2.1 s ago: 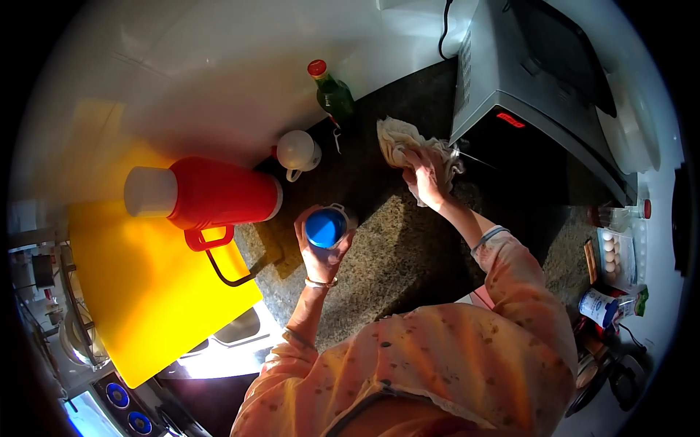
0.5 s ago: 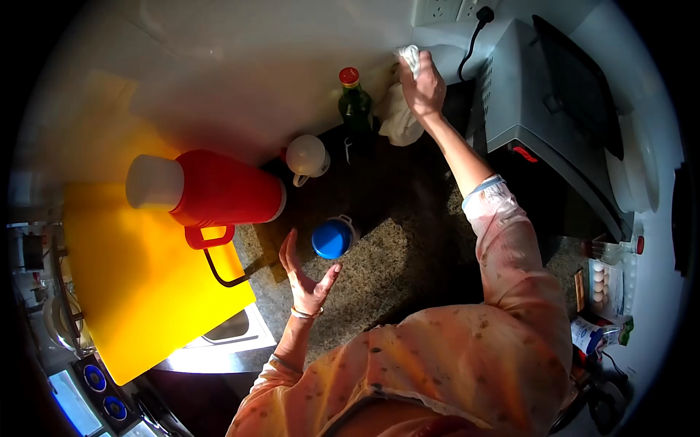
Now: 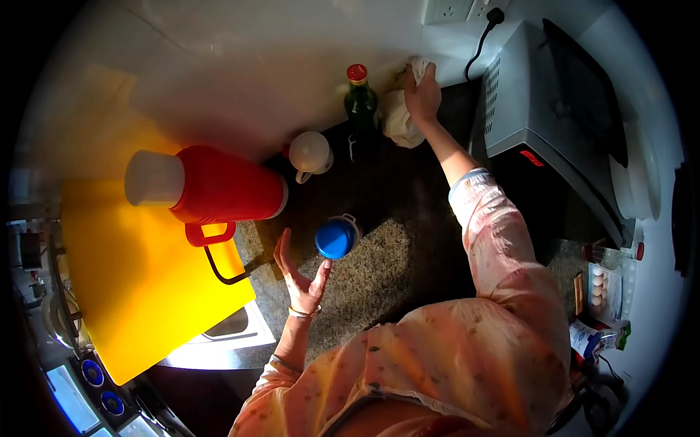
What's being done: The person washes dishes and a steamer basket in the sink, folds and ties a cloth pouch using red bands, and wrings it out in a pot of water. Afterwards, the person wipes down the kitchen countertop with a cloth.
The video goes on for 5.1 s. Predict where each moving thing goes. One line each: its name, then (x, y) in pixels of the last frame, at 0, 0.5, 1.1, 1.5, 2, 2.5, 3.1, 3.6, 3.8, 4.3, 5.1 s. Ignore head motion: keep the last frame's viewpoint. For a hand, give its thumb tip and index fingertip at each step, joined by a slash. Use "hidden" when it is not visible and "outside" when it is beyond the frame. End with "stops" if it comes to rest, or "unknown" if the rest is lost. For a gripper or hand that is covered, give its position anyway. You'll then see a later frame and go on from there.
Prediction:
white cloth: (402, 111) (407, 112) (408, 111) (408, 111) (406, 110) (412, 114) (425, 126) (457, 260) (455, 257) (395, 251) (416, 264)
steel cup with blue lid: (338, 237) (338, 237) (338, 237) (338, 237) (338, 237) (338, 237) (337, 237) (340, 212) (348, 181) (356, 165) (356, 165)
red thermos with white cap: (213, 187) (213, 187) (213, 187) (213, 187) (213, 187) (213, 187) (213, 187) (213, 187) (213, 187) (213, 187) (222, 225)
right hand: (406, 68)/(420, 71) (412, 64)/(426, 66) (412, 64)/(422, 62) (411, 63)/(425, 65) (409, 64)/(420, 59) (421, 96)/(430, 85) (417, 149)/(425, 134) (480, 266)/(477, 247) (469, 261)/(469, 238) (383, 263)/(388, 232) (404, 284)/(407, 264)

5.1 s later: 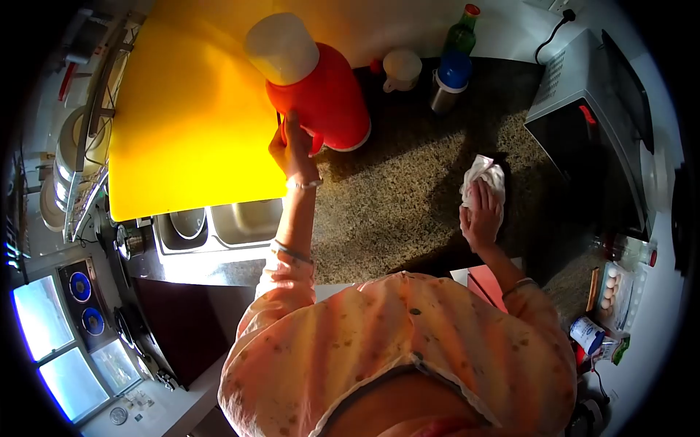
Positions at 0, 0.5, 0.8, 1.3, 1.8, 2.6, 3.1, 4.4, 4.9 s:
white cloth: (482, 186) (337, 91) (356, 142) (453, 201) (482, 172) (487, 172) (491, 176) (489, 190) (489, 190)
red thermos with white cap: (314, 92) (313, 247) (297, 179) (307, 84) (300, 57) (305, 62) stops
small red cup: (376, 67) (376, 67) (376, 67) (376, 67) (376, 67) (373, 83) (371, 94) (598, 354) hidden
left hand: (288, 112)/(295, 140) (275, 264)/(267, 255) (251, 220)/(266, 219) (272, 101)/(285, 125) (269, 68)/(284, 79) (383, 76)/(383, 55) (375, 90)/(367, 80) (560, 320)/(570, 313) (550, 307)/(556, 298)
right hand: (467, 205)/(476, 183) (320, 106)/(314, 82) (354, 178)/(334, 166) (464, 223)/(454, 209) (483, 188)/(487, 166) (485, 191)/(494, 171) (485, 193)/(497, 173) (591, 359)/(595, 357) (585, 349)/(594, 343)

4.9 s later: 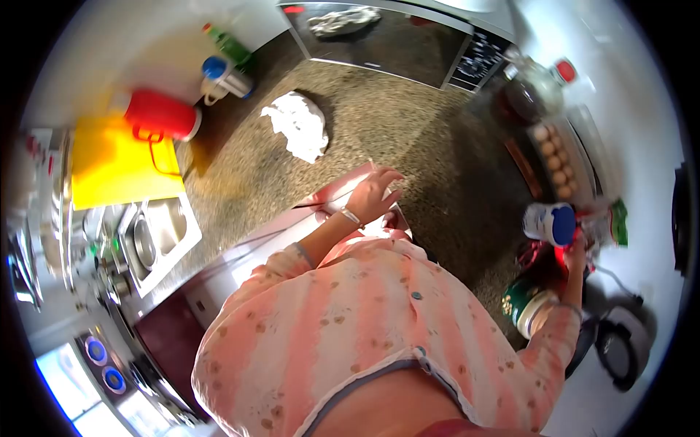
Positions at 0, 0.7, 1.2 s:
left hand: (398, 191)/(400, 177) (281, 182)/(274, 172) (204, 165)/(195, 156)
right hand: (565, 246)/(576, 234) (457, 133)/(455, 114) (275, 138)/(272, 108)

